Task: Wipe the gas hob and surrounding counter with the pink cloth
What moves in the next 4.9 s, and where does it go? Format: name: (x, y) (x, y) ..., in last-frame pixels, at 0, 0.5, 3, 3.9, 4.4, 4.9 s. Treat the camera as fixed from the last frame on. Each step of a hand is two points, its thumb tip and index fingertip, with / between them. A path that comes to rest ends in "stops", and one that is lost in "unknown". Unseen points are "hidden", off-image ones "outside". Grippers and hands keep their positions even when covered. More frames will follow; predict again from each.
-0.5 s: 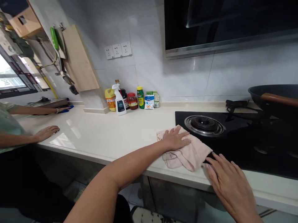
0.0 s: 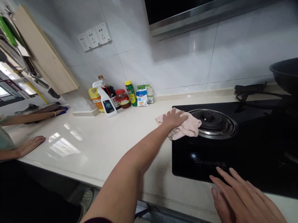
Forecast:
pink cloth: (181, 125) (176, 114) (167, 116) (156, 190) (162, 149) (166, 128)
left hand: (188, 116)/(184, 112) (182, 108)/(177, 104) (171, 110)/(167, 108) (163, 190)/(166, 163) (169, 140)/(168, 132) (170, 119)/(168, 115)
right hand: (214, 204)/(210, 178) (212, 197)/(210, 177) (216, 198)/(210, 175) (216, 202)/(209, 177) (195, 185)/(191, 168) (176, 154)/(175, 143)

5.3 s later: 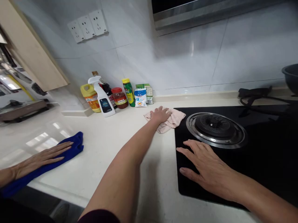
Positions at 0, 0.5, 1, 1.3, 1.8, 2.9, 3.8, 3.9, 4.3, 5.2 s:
pink cloth: (166, 119) (163, 132) (143, 220) (137, 200) (159, 134) (131, 167) (115, 151) (119, 145) (137, 125) (158, 155)
left hand: (171, 112)/(168, 109) (166, 124)/(164, 119) (150, 211)/(153, 176) (149, 184)/(151, 159) (167, 125)/(164, 119) (138, 154)/(139, 140) (121, 139)/(123, 131) (125, 135)/(127, 129) (143, 117)/(139, 113) (170, 146)/(169, 134)
right hand: (181, 168)/(178, 152) (187, 160)/(181, 151) (187, 165)/(184, 154) (185, 167)/(184, 155) (182, 169)/(179, 152) (184, 172)/(179, 153) (182, 171)/(178, 153) (182, 171)/(178, 153) (182, 170)/(179, 154) (185, 162)/(181, 154)

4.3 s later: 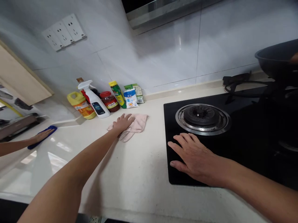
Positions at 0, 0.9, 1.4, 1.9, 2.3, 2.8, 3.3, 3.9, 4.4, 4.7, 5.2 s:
pink cloth: (130, 126) (151, 152) (154, 195) (156, 131) (144, 122) (121, 152) (118, 187) (164, 203) (145, 195) (142, 206) (218, 207)
left hand: (134, 118)/(131, 114) (161, 142)/(160, 130) (161, 185)/(164, 157) (161, 121)/(159, 115) (145, 115)/(143, 111) (123, 141)/(123, 132) (125, 175)/(124, 156) (177, 209)/(167, 161) (131, 144)/(138, 136) (148, 145)/(152, 137) (149, 149)/(153, 143)
right hand: (171, 162)/(169, 148) (174, 155)/(171, 148) (172, 152)/(171, 145) (174, 152)/(171, 140) (175, 152)/(171, 139) (174, 153)/(170, 140) (173, 153)/(170, 140) (165, 176)/(161, 158) (126, 208)/(137, 174) (128, 214)/(131, 194) (209, 205)/(220, 196)

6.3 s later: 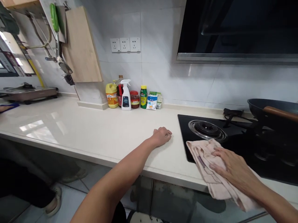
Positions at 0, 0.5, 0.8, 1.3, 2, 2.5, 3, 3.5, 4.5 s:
pink cloth: (221, 172) (211, 166) (193, 147) (185, 129) (187, 134) (214, 158) (208, 147) (193, 139) (185, 122)
left hand: (169, 136)/(171, 136) (168, 135)/(166, 133) (174, 134)/(171, 133) (179, 141)/(175, 140) (174, 135)/(172, 133) (174, 139)/(172, 137) (174, 140)/(172, 138) (175, 139)/(173, 132) (177, 141)/(173, 137)
right hand: (211, 165)/(212, 157) (194, 160)/(194, 145) (178, 142)/(178, 134) (174, 125)/(175, 122) (176, 131)/(178, 127) (203, 150)/(204, 146) (197, 137)/(201, 136) (182, 131)/(184, 128) (176, 117)/(179, 115)

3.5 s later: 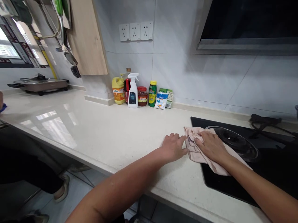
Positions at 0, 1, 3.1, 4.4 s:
pink cloth: (210, 150) (200, 127) hidden (200, 128)
left hand: (189, 150)/(186, 139) (191, 153)/(185, 146) (190, 154)/(185, 148) (190, 156)/(184, 151)
right hand: (197, 139)/(198, 135) (188, 119)/(192, 117) unknown

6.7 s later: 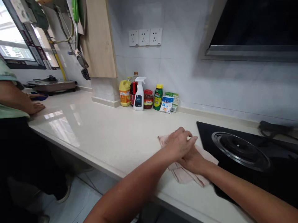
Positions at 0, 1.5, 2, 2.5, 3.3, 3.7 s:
pink cloth: (188, 161) outside (209, 196) (189, 190) (190, 190) (191, 193)
left hand: (195, 137)/(192, 138) (143, 155)/(142, 149) (143, 155)/(142, 147) stops
right hand: (174, 156)/(171, 143) (257, 208)/(247, 186) (189, 184)/(188, 167) (175, 186)/(174, 167) stops

